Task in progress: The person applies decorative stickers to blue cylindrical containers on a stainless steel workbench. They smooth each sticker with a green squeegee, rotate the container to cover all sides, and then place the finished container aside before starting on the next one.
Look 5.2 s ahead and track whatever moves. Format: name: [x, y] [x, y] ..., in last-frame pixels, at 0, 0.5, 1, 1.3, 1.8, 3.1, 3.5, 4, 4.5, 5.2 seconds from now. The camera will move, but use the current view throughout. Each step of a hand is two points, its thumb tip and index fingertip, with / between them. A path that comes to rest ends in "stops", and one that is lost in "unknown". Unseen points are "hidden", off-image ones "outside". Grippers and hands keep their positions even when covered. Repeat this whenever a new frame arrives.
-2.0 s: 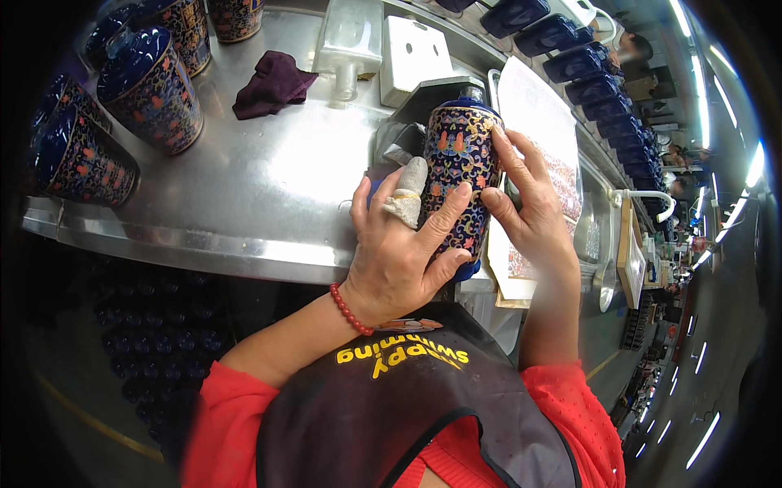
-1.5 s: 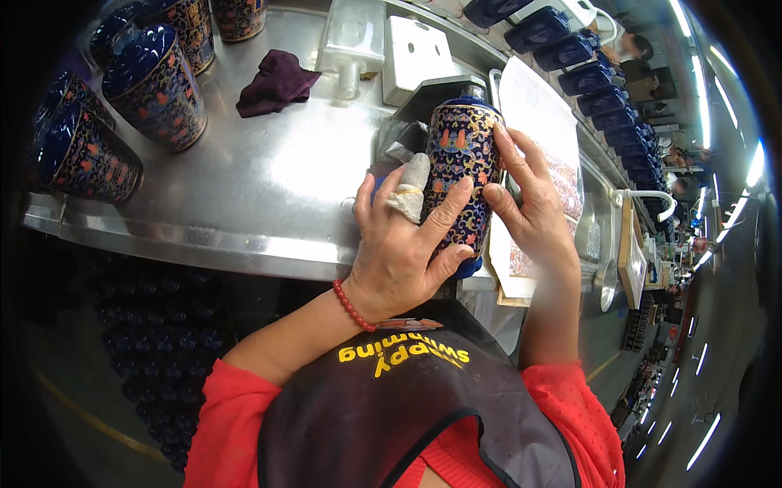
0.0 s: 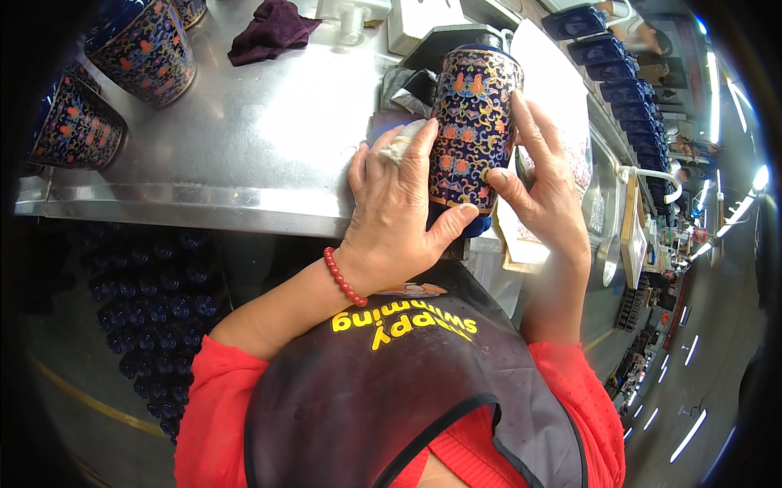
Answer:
green squeegee: hidden hidden hidden hidden hidden hidden hidden [557, 172] [500, 251] [497, 243]
left hand: [473, 215]/[430, 121] [463, 204]/[428, 119] [470, 284]/[470, 210] [467, 282]/[469, 218] [444, 246]/[437, 188] [445, 244]/[452, 193] [437, 226]/[432, 180] [441, 209]/[446, 145] [444, 216]/[441, 149] [426, 211]/[439, 165]
right hand: [480, 175]/[515, 95] [479, 176]/[511, 97] [479, 177]/[509, 97] [479, 177]/[509, 97] [478, 175]/[514, 96] [478, 176]/[513, 94] [477, 177]/[514, 95] [529, 169]/[558, 112] [503, 229]/[507, 202] [504, 227]/[504, 197]

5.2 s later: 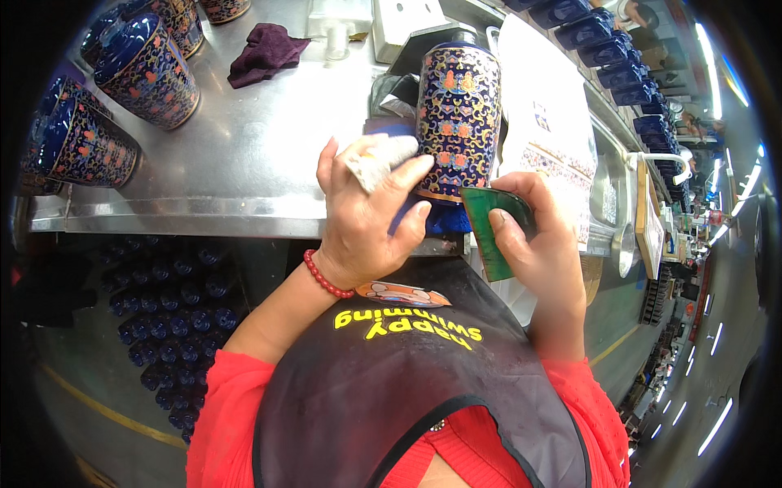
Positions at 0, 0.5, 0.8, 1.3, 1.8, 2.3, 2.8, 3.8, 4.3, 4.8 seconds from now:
green squeegee: [492, 232] [490, 223] [491, 226] [487, 225] [492, 223] [494, 225] [496, 226] [501, 215] stops
left hand: [420, 207]/[427, 161] [422, 213]/[429, 179] [427, 209]/[427, 177] [434, 197]/[430, 170] [436, 195]/[430, 172] [430, 209]/[435, 179] [428, 227]/[447, 189] [424, 234]/[408, 172] [443, 251]/[427, 186] [438, 240]/[432, 185]
right hand: [498, 216]/[494, 186] [498, 200]/[490, 172] [497, 203]/[489, 176] [495, 201]/[487, 176] [496, 196]/[487, 173] [503, 200]/[493, 178] [503, 198]/[495, 179] [501, 185]/[495, 168] [495, 185]/[494, 170] [493, 188]/[491, 174]

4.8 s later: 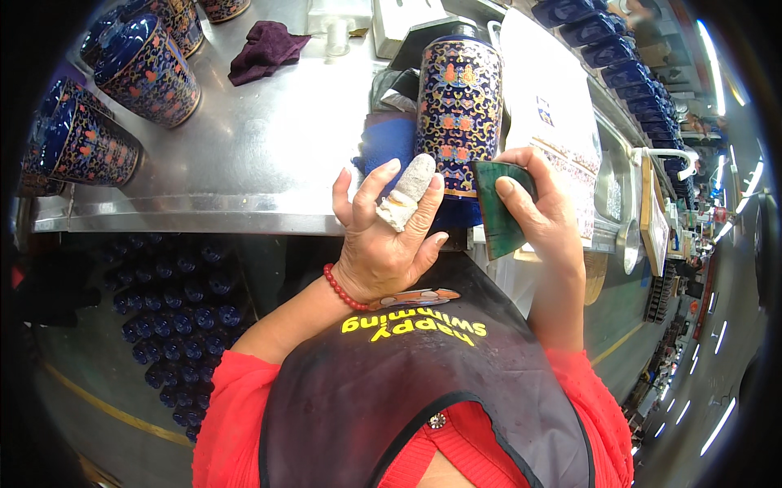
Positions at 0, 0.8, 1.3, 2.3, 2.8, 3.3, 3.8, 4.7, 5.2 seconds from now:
left hand: [441, 235]/[434, 180] [464, 249]/[430, 152] [469, 252]/[472, 170] [453, 203]/[442, 133] [268, 263]/[276, 257] [285, 267]/[285, 275] [309, 263]/[310, 271] [355, 283]/[364, 269] [457, 113]/[435, 48]
right hand: [496, 182]/[494, 168] [492, 182]/[492, 166] [491, 190]/[488, 168] [511, 188]/[503, 163] [503, 305]/[493, 290] [433, 309]/[431, 303] [439, 273]/[439, 271] [529, 288]/[530, 259] [488, 115]/[496, 71]

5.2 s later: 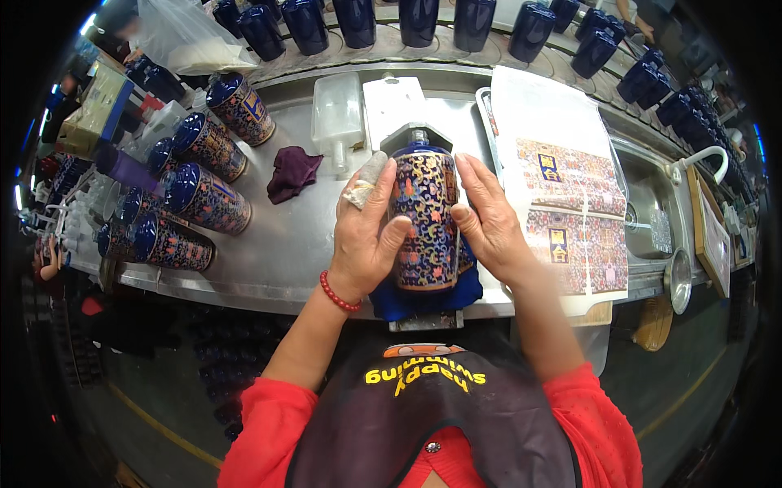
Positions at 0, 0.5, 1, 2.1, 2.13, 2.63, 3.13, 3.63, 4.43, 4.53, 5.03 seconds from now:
green squeegee: hidden hidden [469, 182] [465, 175] [465, 175] [485, 169] [433, 272] [489, 257] hidden hidden hidden
left hand: [411, 221]/[391, 164] [422, 228]/[397, 168] [418, 229]/[388, 167] [425, 225]/[398, 160] [425, 225]/[398, 160] [426, 251]/[393, 173] [400, 239]/[393, 189] [429, 289]/[421, 226] [426, 281]/[429, 237] [427, 283]/[427, 235] [426, 288]/[391, 215]
right hand: [452, 208]/[460, 159] [446, 214]/[460, 159] [441, 220]/[434, 164] [443, 216]/[428, 164] [443, 217]/[428, 164] [478, 184]/[464, 141] [447, 265]/[429, 246] [484, 257]/[487, 231] [453, 300]/[447, 264] [453, 301]/[450, 262] [452, 227]/[459, 177]

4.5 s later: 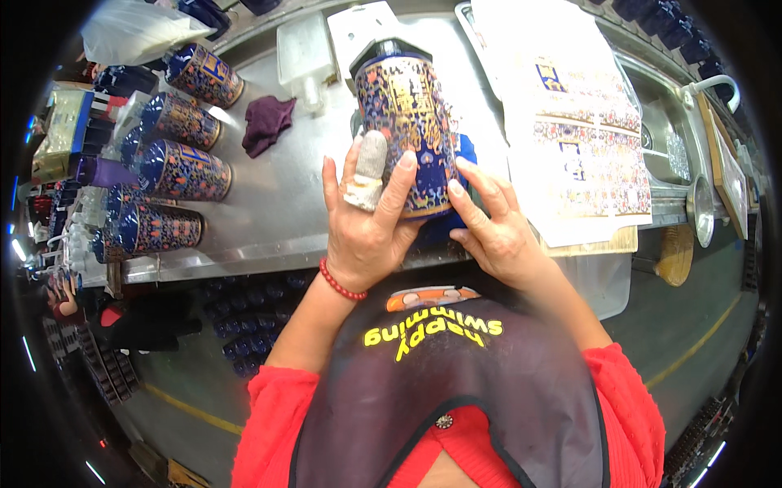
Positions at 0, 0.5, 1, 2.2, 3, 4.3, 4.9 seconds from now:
left hand: [425, 212]/[415, 155] [426, 219]/[369, 139] [433, 226]/[374, 136] [406, 139]/[361, 70] [400, 134]/[359, 68] [424, 219]/[366, 136] [418, 228]/[400, 174]
right hand: [460, 231]/[447, 185] [444, 143]/[443, 86] [442, 122]/[441, 74] [438, 175]/[439, 103] [451, 239]/[441, 174] [470, 219]/[472, 157] [455, 213]/[446, 162]

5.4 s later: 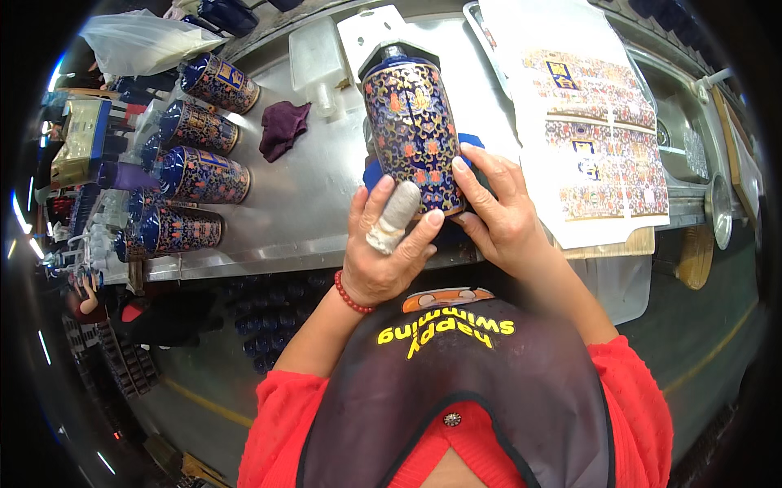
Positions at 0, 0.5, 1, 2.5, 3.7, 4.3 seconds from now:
green squeegee: hidden hidden [481, 181] [461, 179] [497, 199] [489, 209]
left hand: [431, 247]/[437, 215] [437, 256]/[418, 192] [427, 221]/[403, 187] [395, 171]/[400, 181] [433, 256]/[429, 215] [431, 255]/[428, 216]
right hand: [467, 212]/[455, 163] [468, 214]/[457, 163] [476, 171]/[470, 147] [449, 169]/[438, 140] [493, 221]/[462, 195] [487, 232]/[452, 205]

